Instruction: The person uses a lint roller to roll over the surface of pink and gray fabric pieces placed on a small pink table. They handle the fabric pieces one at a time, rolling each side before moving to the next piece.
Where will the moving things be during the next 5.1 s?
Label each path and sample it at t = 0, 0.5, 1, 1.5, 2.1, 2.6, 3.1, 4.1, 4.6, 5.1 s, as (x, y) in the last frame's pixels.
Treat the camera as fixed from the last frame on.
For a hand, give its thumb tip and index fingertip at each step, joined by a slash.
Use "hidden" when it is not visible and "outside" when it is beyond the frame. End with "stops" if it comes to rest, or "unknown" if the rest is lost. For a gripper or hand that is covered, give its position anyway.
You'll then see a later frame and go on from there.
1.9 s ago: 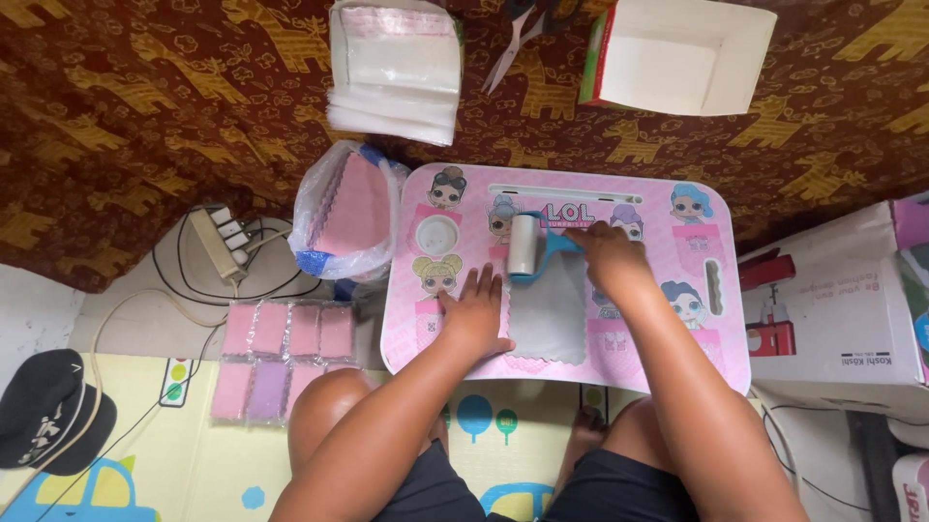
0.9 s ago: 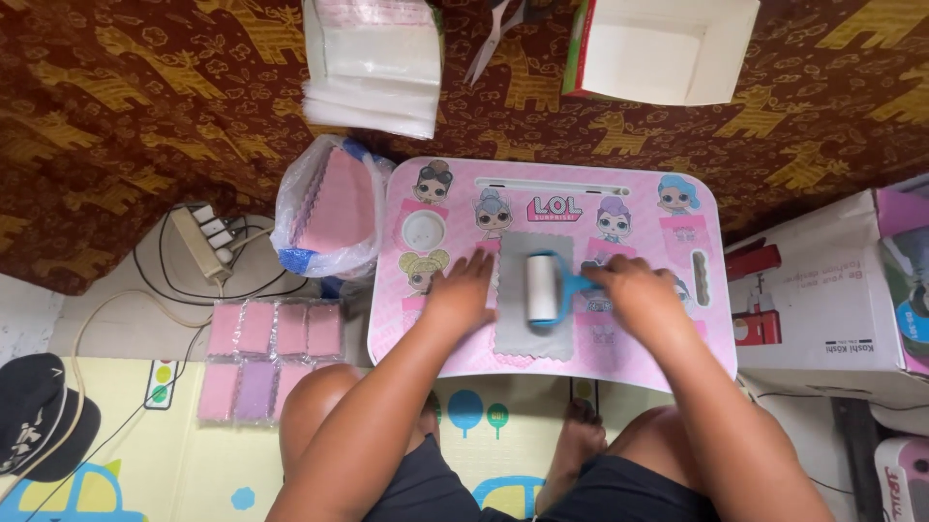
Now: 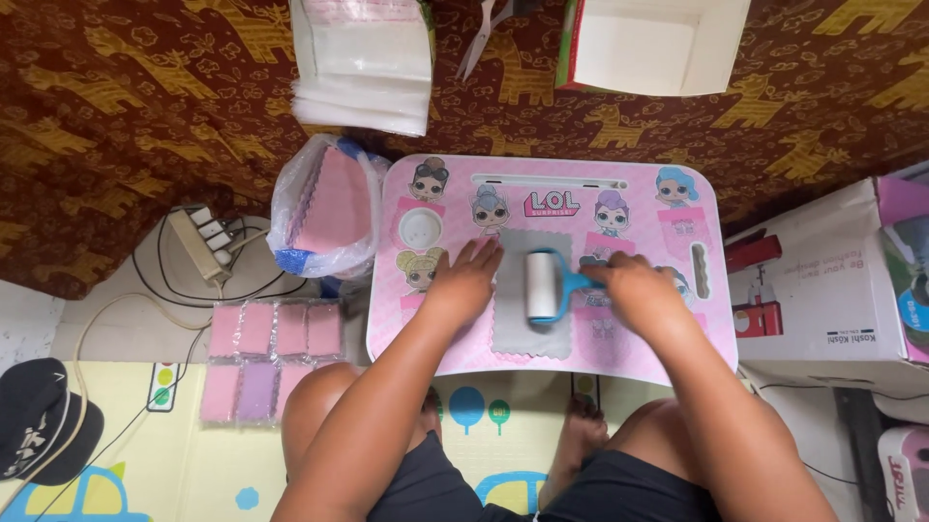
blue lint roller with white roll: (556, 284) (593, 283) (508, 305) (592, 302) (530, 326) (562, 325) (521, 326) (550, 322) (569, 277) (567, 273)
left hand: (489, 287)/(499, 250) (504, 273)/(502, 248) (499, 249)/(496, 237) (493, 261)/(492, 258) (495, 258)/(493, 258) (497, 260)/(493, 259) (498, 260)/(493, 258) (495, 255)/(492, 248) (544, 294)/(536, 264) (541, 291)/(544, 265)
right hand: (617, 293)/(585, 275) (654, 299)/(625, 276) (569, 322)/(532, 294) (651, 313)/(619, 292) (586, 339)/(554, 315) (619, 333)/(590, 314) (577, 336)/(548, 314) (607, 331)/(579, 312) (624, 305)/(603, 276) (631, 309)/(602, 267)

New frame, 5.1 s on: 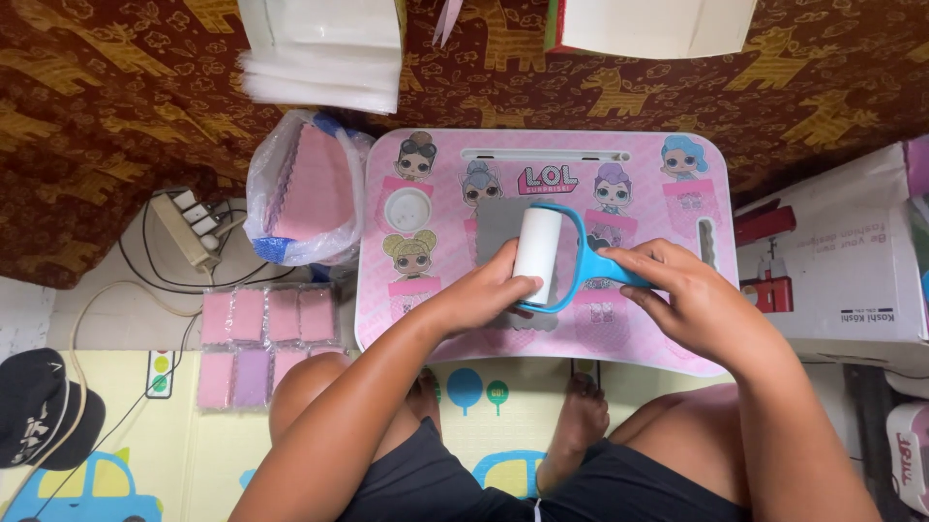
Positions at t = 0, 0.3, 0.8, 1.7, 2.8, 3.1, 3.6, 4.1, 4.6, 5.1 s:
blue lint roller with white roll: (563, 260) (566, 262) (603, 242) (593, 259) (573, 263) (579, 277) (524, 302) (522, 299) (586, 254) (620, 225)
left hand: (535, 281)/(539, 250) (529, 306)/(541, 246) (501, 345)/(507, 331) (491, 308)/(506, 295) (521, 409)/(528, 382) (484, 315)/(490, 267) (474, 298)/(481, 263) (469, 288)/(476, 252) (487, 311)/(481, 257) (483, 310)/(482, 256)
right hand: (632, 296)/(601, 253) (641, 297)/(606, 253) (667, 279)/(649, 235) (657, 279)/(626, 251) (628, 284)/(604, 257) (639, 291)/(604, 263) (578, 316)/(548, 293) (573, 318)/(548, 294) (631, 290)/(618, 258) (609, 274)/(644, 240)

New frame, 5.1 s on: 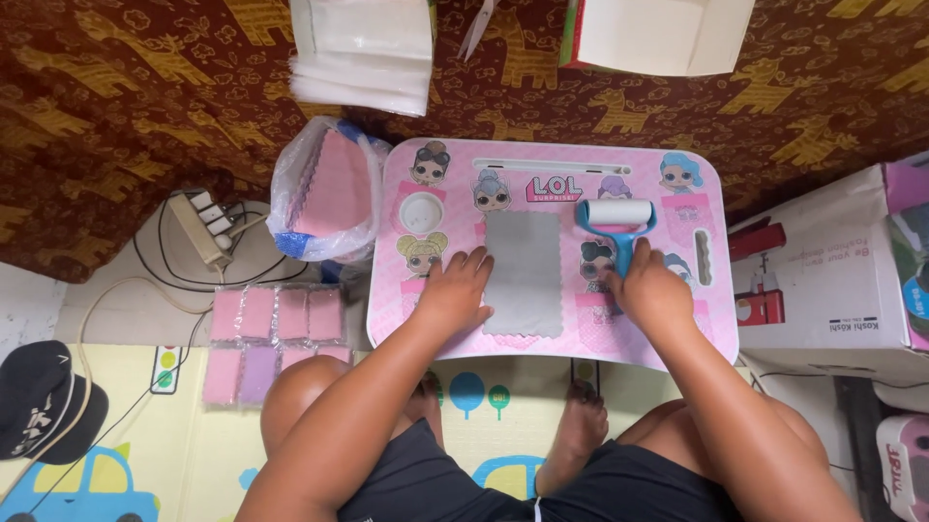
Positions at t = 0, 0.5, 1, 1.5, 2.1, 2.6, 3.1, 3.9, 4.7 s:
gray and pink fabric piece with zigzag edges: (523, 274) (523, 274) (523, 274) (521, 271) (522, 277) (526, 264) (524, 258) stops
left hand: (488, 310)/(488, 259) (479, 341)/(482, 329) (482, 336)/(485, 324) (505, 344)/(505, 320) (503, 334)/(504, 326) (494, 266)/(499, 243) (486, 252)/(488, 234) (483, 251)/(474, 227) (493, 258)/(490, 232)
right hand: (609, 278)/(643, 246) (561, 343)/(563, 327) (556, 342)/(561, 326) (557, 326)/(561, 321) (560, 337)/(561, 330) (564, 254)/(555, 246) (556, 254)/(557, 228) (555, 250)/(555, 226) (558, 270)/(562, 239)

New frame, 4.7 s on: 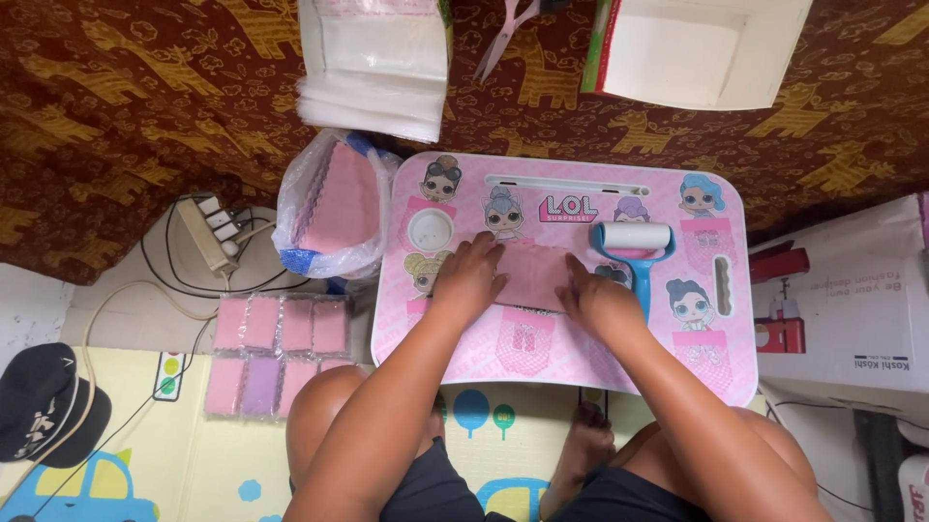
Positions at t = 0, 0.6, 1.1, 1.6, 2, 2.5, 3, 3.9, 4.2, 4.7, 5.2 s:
blue lint roller with white roll: (637, 255) (638, 251) (544, 273) (608, 269) (530, 278) (528, 280) (607, 268) (537, 263) (599, 271) (598, 282) (532, 290)
left hand: (502, 279)/(499, 252) (501, 282)/(501, 250) (499, 285)/(500, 252) (501, 292)/(500, 252) (481, 271)/(495, 250) (487, 275)/(487, 245) (504, 302)/(505, 257) (499, 300)/(499, 252) (503, 298)/(504, 261) (503, 303)/(505, 261) (492, 283)/(495, 249)
right hand: (568, 294)/(573, 261) (630, 295)/(658, 289) (588, 286)/(572, 262) (655, 286)/(643, 263) (572, 290)/(554, 268) (571, 294)/(553, 270) (655, 283)/(641, 261) (580, 277)/(560, 255) (646, 282)/(626, 261) (643, 297)/(627, 274) (575, 304)/(560, 281)

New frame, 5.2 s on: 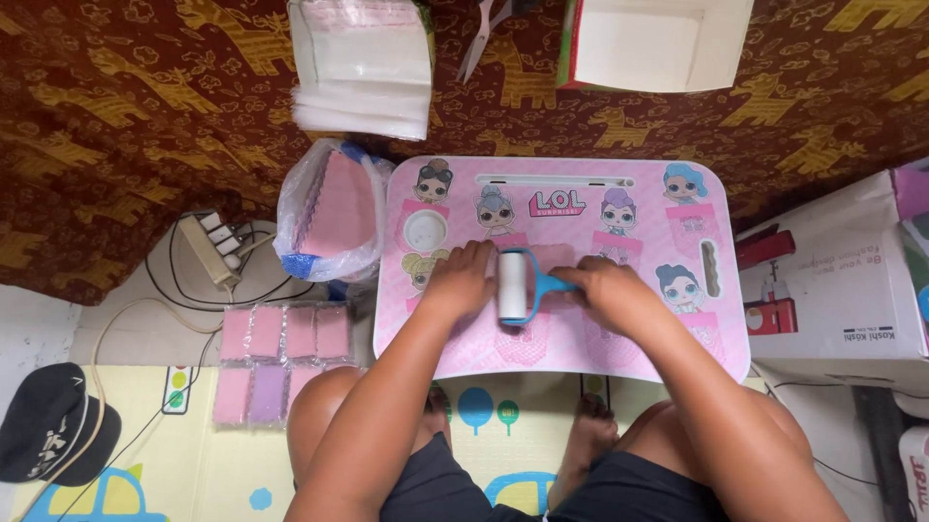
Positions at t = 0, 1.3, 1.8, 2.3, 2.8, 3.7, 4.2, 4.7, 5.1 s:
blue lint roller with white roll: (528, 284) (551, 239) (529, 258) (572, 302) (592, 226) (611, 229) stops
left hand: (488, 280)/(490, 247) (502, 303)/(498, 256) (484, 298)/(478, 255) (504, 302)/(500, 260) (498, 303)/(497, 262) (511, 323)/(516, 291) (515, 299)/(518, 292) (519, 261)/(517, 236) (505, 302)/(510, 264)
right hand: (570, 295)/(554, 274) (558, 277)/(560, 249) (533, 296)/(535, 274) (581, 333)/(583, 313) (592, 262)/(596, 234) (568, 306)/(567, 297) (570, 298)/(570, 288) (572, 284)/(578, 242) (610, 265)/(643, 228)

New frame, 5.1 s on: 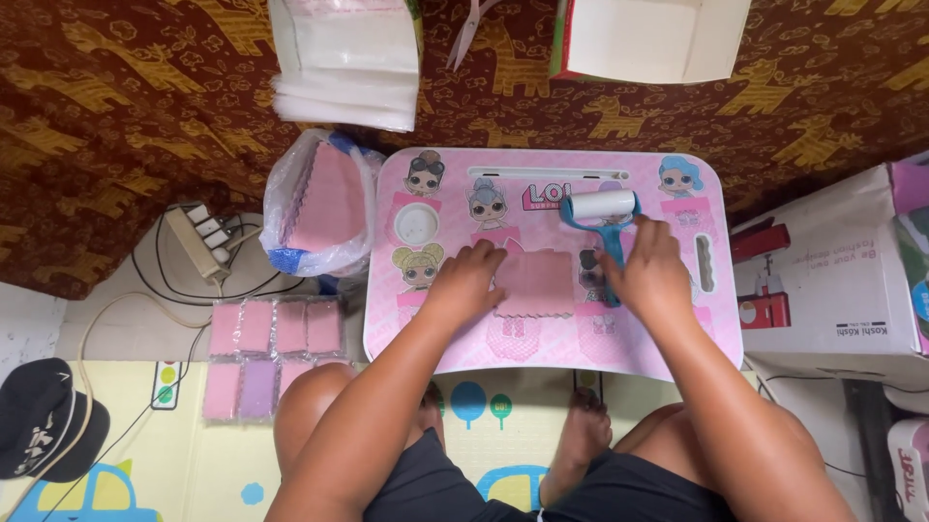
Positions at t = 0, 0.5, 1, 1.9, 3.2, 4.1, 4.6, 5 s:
blue lint roller with white roll: (605, 222) (563, 237) (566, 298) (577, 311) (523, 279) (533, 287) (510, 290) (583, 290)
left hand: (498, 295)/(503, 256) (498, 301)/(501, 263) (497, 299)/(501, 262) (495, 305)/(498, 261) (481, 286)/(485, 253) (476, 272)/(481, 243) (470, 271)/(476, 246) (497, 306)/(497, 263)
right hand: (604, 258)/(637, 221) (575, 291)/(572, 252) (580, 337)/(573, 307) (607, 339)/(592, 318) (573, 285)/(542, 270) (586, 292)/(554, 280) (564, 296)/(529, 283) (637, 298)/(604, 281)

